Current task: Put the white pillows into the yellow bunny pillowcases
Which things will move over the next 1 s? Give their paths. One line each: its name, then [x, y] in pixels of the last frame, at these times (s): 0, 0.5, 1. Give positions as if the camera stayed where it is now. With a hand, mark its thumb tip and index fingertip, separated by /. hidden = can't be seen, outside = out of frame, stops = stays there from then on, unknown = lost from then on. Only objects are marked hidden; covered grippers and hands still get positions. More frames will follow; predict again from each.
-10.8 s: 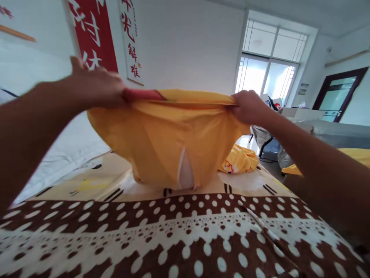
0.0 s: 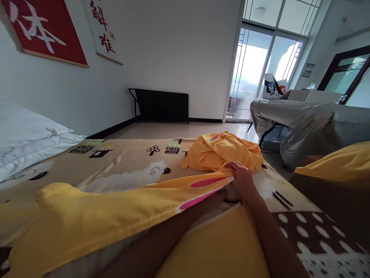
white pillow: [98, 260] [103, 257] [107, 253]
right hand: [232, 178]/[223, 169] [230, 182]/[220, 176] [232, 178]/[225, 171]

